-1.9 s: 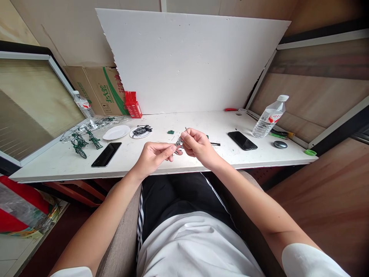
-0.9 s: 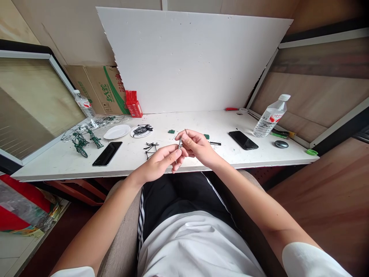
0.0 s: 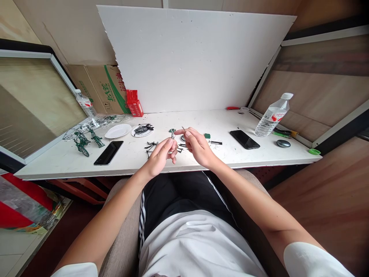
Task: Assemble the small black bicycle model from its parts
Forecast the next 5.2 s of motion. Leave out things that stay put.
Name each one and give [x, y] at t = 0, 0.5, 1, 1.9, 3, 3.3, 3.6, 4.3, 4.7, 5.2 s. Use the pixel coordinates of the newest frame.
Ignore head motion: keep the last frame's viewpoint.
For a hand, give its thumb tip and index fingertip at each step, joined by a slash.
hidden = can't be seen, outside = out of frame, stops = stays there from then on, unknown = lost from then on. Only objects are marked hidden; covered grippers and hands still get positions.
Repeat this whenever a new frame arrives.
small metal bicycle crank and pedal assembly: [173, 136] [168, 133] [169, 134] [171, 136] [176, 150] [177, 152] stops
small thin screwdriver: [184, 129] [181, 135] [180, 134] [181, 137] [191, 148] stops
left hand: [175, 137]/[173, 150] [172, 137]/[177, 144] [174, 138]/[178, 142] [177, 140]/[179, 143] [182, 154]/[191, 156] [185, 156]/[191, 157] [186, 156]/[192, 157] [186, 156]/[191, 159] stops
right hand: [187, 131]/[175, 134] [182, 137]/[180, 136] [184, 136]/[180, 136] [187, 135]/[182, 137] [203, 144]/[192, 147] [201, 146]/[192, 149] stops

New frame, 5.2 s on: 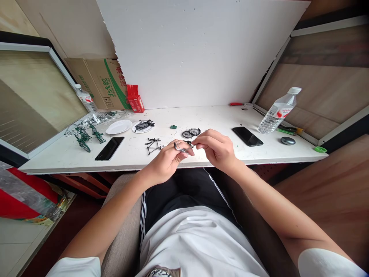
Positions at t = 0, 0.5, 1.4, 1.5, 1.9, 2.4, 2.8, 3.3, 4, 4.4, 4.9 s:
small thin screwdriver: [192, 147] [192, 147] [189, 147] [189, 148] [189, 150] [187, 151] [186, 152] [186, 152] [185, 151] [184, 154] [183, 155]
left hand: [187, 152]/[195, 156] [188, 152]/[194, 156] [184, 150]/[190, 158] [183, 150]/[189, 157] [178, 151]/[191, 154] [176, 149]/[184, 156] [176, 148]/[182, 157] [175, 148]/[179, 157] [178, 150]/[181, 159] [181, 153]/[180, 166] [171, 158]/[176, 166]
right hand: [201, 141]/[193, 146] [202, 141]/[193, 146] [197, 149]/[189, 148] [197, 151]/[189, 148] [197, 153]/[188, 152] [201, 152]/[186, 151] [204, 151]/[188, 152] [196, 151]/[188, 156] [188, 153]/[188, 152] [190, 156]/[189, 155] [187, 158]/[188, 157]

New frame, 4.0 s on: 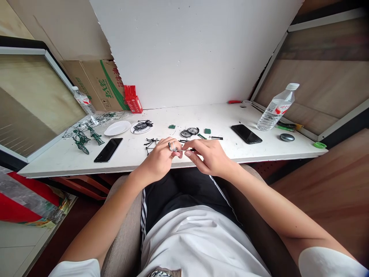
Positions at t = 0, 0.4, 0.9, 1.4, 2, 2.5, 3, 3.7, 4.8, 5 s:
left hand: [176, 150]/[179, 159] [178, 153]/[178, 165] [169, 158]/[174, 166] [168, 155]/[176, 156] [175, 151]/[174, 161] [176, 156]/[180, 168] [172, 156]/[187, 148] [170, 152]/[186, 149] [176, 152]/[184, 149] [177, 151]/[185, 149]
right hand: [186, 153]/[185, 152] [188, 156]/[186, 155] [184, 158]/[186, 157] [181, 149]/[185, 154] [185, 151]/[184, 149] [187, 158]/[183, 155] [184, 158]/[187, 157] [181, 150]/[181, 161] [183, 155]/[178, 153] [183, 153]/[180, 157]

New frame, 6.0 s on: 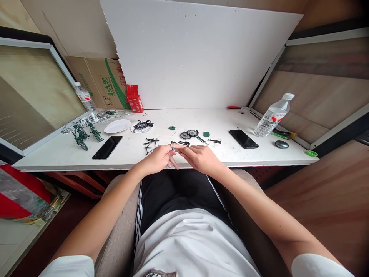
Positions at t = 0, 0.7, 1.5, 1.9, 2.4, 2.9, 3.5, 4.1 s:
small metal bicycle crank and pedal assembly: [173, 147] [173, 148] [168, 141] [175, 155] [176, 159] [179, 148] stops
small thin screwdriver: [179, 150] [178, 152] [198, 130] [190, 143] [188, 153] hidden hidden hidden
left hand: [178, 152]/[185, 149] [170, 158]/[188, 153] [174, 145]/[179, 145] [180, 156]/[189, 163] [176, 156]/[188, 173] [177, 148]/[183, 155] [177, 149]/[176, 165] [177, 150]/[177, 164]
right hand: [183, 155]/[179, 153] [181, 154]/[181, 164] [196, 136]/[194, 140] [187, 150]/[182, 141] [181, 156]/[178, 155] [189, 144]/[188, 148] [188, 143]/[189, 150] [187, 142]/[190, 150]

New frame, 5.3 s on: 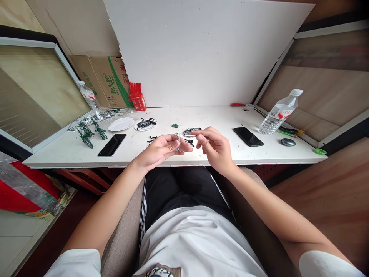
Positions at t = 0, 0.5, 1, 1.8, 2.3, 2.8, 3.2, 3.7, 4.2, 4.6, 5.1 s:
small thin screwdriver: [193, 136] [189, 140] [185, 144] [183, 151] [186, 156] [185, 153] [184, 151] [185, 153] [184, 153] [183, 153] [194, 139]
left hand: [181, 142]/[185, 144] [180, 140]/[184, 141] [180, 143]/[182, 144] [182, 148]/[181, 149] [183, 149]/[184, 151] [177, 144]/[180, 151] [176, 141]/[179, 151] [180, 145]/[182, 152] [177, 144]/[180, 151] [178, 145]/[179, 153] [178, 140]/[182, 144]
right hand: [198, 137]/[192, 135] [195, 142]/[191, 140] [196, 152]/[187, 144] [192, 159]/[184, 154] [195, 162]/[191, 161] [193, 158]/[188, 160] [191, 151]/[186, 162] [190, 158]/[188, 159] [189, 156]/[186, 161] [187, 155]/[184, 163] [193, 139]/[194, 147]

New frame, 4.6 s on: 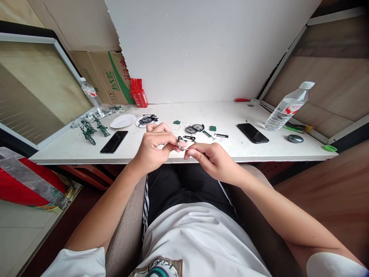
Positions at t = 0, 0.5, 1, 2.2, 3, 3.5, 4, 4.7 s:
small metal bicycle crank and pedal assembly: [180, 143] [180, 136] [182, 141] stops
small thin screwdriver: [185, 150] [196, 135] hidden hidden hidden hidden hidden hidden
left hand: [179, 141]/[180, 149] [180, 137]/[184, 141] [180, 144]/[189, 137] [184, 148]/[190, 146] [183, 146]/[187, 144] [183, 146]/[187, 145] [184, 147]/[188, 143] [187, 146]/[191, 139]
right hand: [189, 152]/[186, 160] [195, 136]/[196, 144] [199, 139]/[196, 139] [190, 147]/[186, 143] stops

